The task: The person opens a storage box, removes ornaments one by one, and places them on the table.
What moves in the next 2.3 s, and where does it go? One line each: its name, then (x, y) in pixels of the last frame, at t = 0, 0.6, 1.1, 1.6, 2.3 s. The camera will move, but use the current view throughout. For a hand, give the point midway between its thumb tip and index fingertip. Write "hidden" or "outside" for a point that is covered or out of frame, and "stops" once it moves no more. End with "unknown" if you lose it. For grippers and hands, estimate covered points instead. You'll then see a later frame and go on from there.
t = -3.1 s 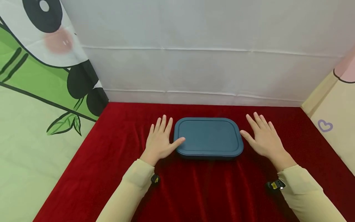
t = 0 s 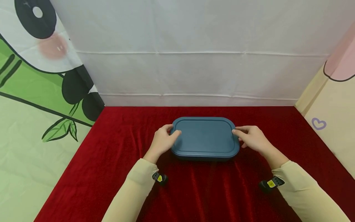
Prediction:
blue storage box lid: (205, 136) (206, 134) (210, 133) (218, 132) (228, 131)
left hand: (171, 127) (171, 126) (175, 126) (182, 126) (193, 126)
right hand: (229, 130) (230, 126) (236, 125) (244, 123) (254, 123)

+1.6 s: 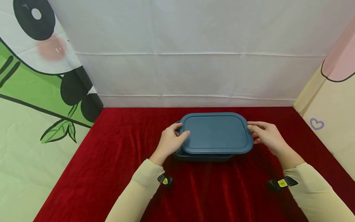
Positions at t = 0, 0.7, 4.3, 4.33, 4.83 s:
blue storage box lid: (216, 133) (227, 132) (270, 146) (270, 146) (272, 148)
left hand: (181, 127) (192, 127) (252, 149) (252, 150) (253, 155)
right hand: (242, 123) (253, 123) unknown

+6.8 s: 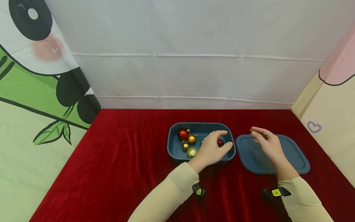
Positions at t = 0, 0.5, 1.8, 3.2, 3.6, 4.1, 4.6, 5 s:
large glittery gold ball ornament: (192, 153) (192, 153) (192, 153) (192, 152) (192, 150) (191, 146) (188, 142) (184, 140)
left hand: (224, 137) (213, 137) (191, 133) (191, 148) (190, 145) (188, 141) (183, 139) (179, 137)
right hand: (246, 130) (230, 131) (224, 135) stops

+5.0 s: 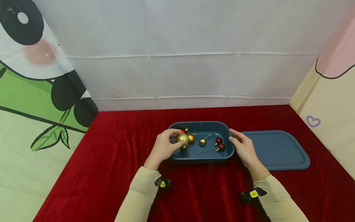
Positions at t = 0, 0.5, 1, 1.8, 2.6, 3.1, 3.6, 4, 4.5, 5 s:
large glittery gold ball ornament: (183, 140) (176, 136) (167, 133) (155, 132) (142, 136) (139, 141) stops
left hand: (178, 136) (170, 133) (160, 131) (146, 130) (134, 135) (131, 139) (129, 138) (132, 135) (146, 132) (162, 131)

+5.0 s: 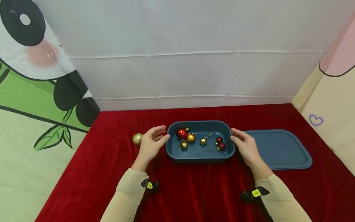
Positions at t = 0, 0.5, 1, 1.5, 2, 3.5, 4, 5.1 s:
small shiny gold ball ornament: (184, 146) (184, 146) (184, 146) hidden hidden hidden (200, 140) (180, 133)
left hand: (162, 131) (175, 131) (183, 133) (185, 135) (186, 138) (197, 138) (196, 135) (173, 129)

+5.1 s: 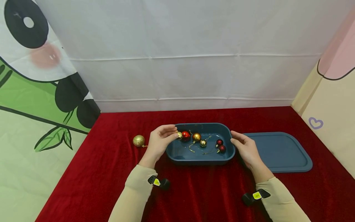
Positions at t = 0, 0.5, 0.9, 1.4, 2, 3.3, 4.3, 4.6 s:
small shiny gold ball ornament: (179, 135) (167, 133) (157, 134) (144, 136) (134, 138) (131, 145) (129, 148) (129, 148)
left hand: (172, 130) (159, 129) (148, 130) (136, 132) (127, 134) (124, 142) (127, 135) (136, 133)

